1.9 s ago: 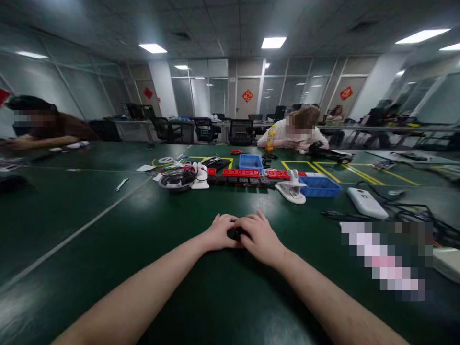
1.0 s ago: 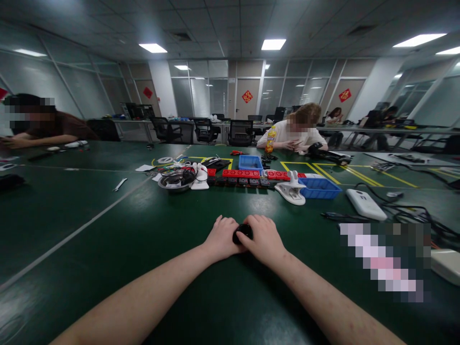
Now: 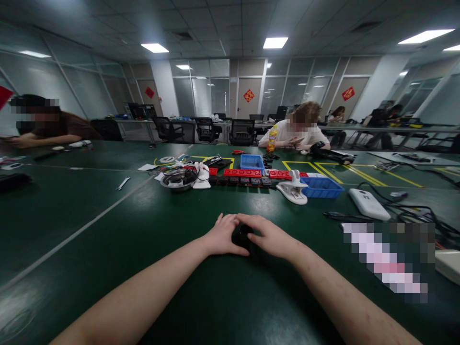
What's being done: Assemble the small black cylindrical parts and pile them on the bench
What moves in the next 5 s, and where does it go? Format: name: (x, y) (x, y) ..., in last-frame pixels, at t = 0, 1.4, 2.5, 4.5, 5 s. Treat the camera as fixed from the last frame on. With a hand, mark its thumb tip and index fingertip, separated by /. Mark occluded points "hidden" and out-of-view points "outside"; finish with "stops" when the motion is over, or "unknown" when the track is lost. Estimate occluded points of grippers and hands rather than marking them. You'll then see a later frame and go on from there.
black cylindrical rubber tire: (241, 237) (242, 232) (229, 217) hidden outside
black round wheel hub: (244, 233) (245, 230) (256, 222) (253, 226) (245, 237)
left hand: (248, 254)/(247, 221) (245, 245)/(243, 232) (233, 224)/(232, 210) unknown
right hand: (250, 236)/(234, 219) (242, 235)/(240, 226) (254, 226)/(258, 225) (249, 232)/(249, 219) (242, 248)/(238, 229)

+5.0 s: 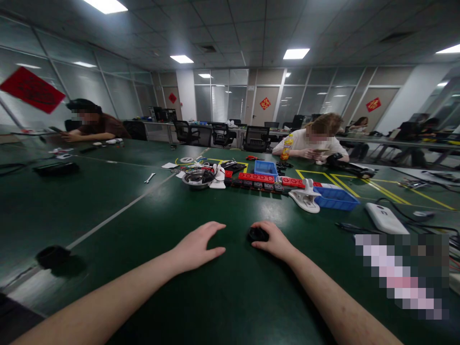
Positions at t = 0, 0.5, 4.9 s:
left hand: (224, 248)/(226, 225) (256, 245)/(259, 229) unknown
right hand: (254, 244)/(251, 227) (265, 220)/(266, 206) outside

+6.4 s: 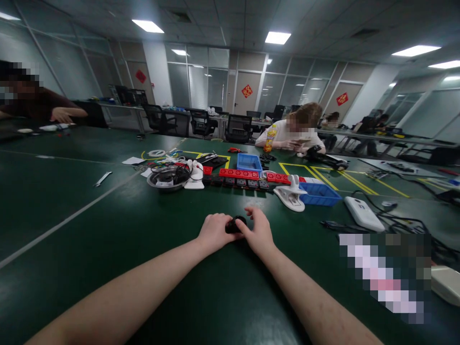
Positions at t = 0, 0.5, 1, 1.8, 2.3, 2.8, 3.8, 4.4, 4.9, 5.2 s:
black toy wheel with tire: (236, 225) (238, 226) (233, 231) (239, 229) (235, 231) (237, 232) (236, 234) (239, 233) (237, 232) (234, 235)
left hand: (242, 236)/(232, 228) (239, 236)/(233, 227) (239, 239)/(235, 232) (244, 241)/(235, 227) (240, 241)/(237, 229) (241, 247)/(240, 218) (240, 245)/(240, 228) (247, 251)/(238, 224) (240, 244)/(238, 228) (240, 246)/(238, 235)
right hand: (238, 220)/(245, 210) (238, 224)/(238, 220) (239, 223)/(232, 227) (235, 224)/(241, 223) (240, 227)/(232, 223) (243, 222)/(236, 213) (244, 231)/(234, 230) (236, 225)/(241, 220) (238, 230)/(234, 227) (243, 232)/(234, 238)

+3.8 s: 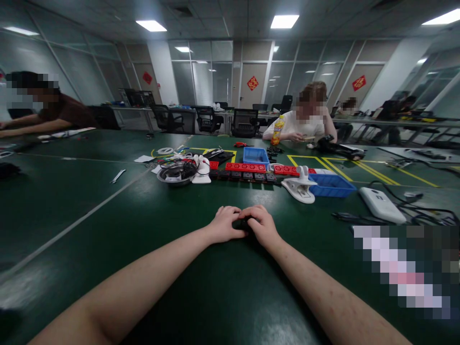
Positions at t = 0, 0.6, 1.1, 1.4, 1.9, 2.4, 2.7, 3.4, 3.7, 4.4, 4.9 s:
right hand: (250, 220)/(240, 220) (242, 215)/(247, 210) (244, 220)/(240, 217) (249, 221)/(241, 227) (249, 215)/(246, 206) (238, 217)/(246, 215) (241, 221)/(242, 216) (243, 218)/(242, 210) (238, 218)/(245, 216) (246, 224)/(237, 226) (242, 216)/(246, 210)

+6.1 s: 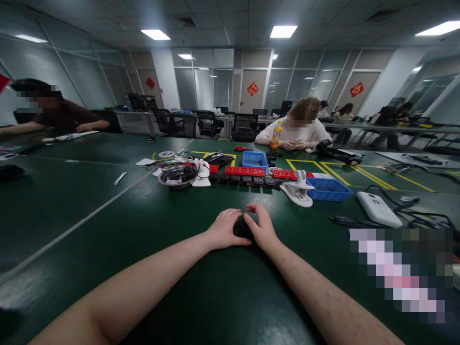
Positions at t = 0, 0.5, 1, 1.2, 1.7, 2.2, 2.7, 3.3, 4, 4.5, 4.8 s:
left hand: (250, 244)/(246, 216) (246, 238)/(240, 226) (243, 238)/(243, 226) (247, 241)/(245, 219) (247, 239)/(241, 225) (246, 236)/(245, 227) (248, 241)/(247, 218) (249, 241)/(240, 229) (244, 241)/(244, 221) (247, 238)/(239, 225) (244, 239)/(243, 224)
right hand: (247, 215)/(245, 208) (238, 222)/(242, 220) (245, 228)/(240, 230) (241, 223)/(238, 217) (237, 221)/(245, 219) (247, 226)/(242, 226) (245, 217)/(244, 213) (236, 222)/(246, 222) (241, 225)/(236, 214) (238, 220)/(244, 220) (243, 224)/(239, 221)

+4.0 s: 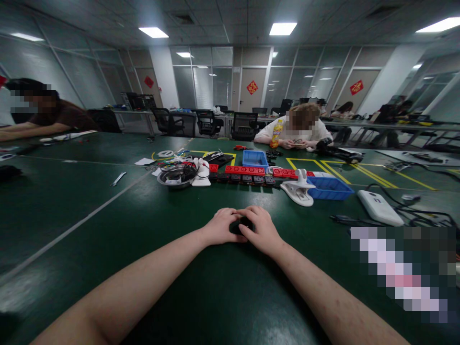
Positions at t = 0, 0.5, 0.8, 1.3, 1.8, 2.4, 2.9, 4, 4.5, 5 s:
right hand: (242, 225)/(236, 214) (239, 220)/(245, 220) (244, 225)/(240, 221) (247, 226)/(235, 227) (238, 223)/(244, 221) (246, 231)/(237, 234) (240, 220)/(244, 210) (245, 230)/(235, 230) (239, 220)/(245, 217) (239, 221)/(244, 221)

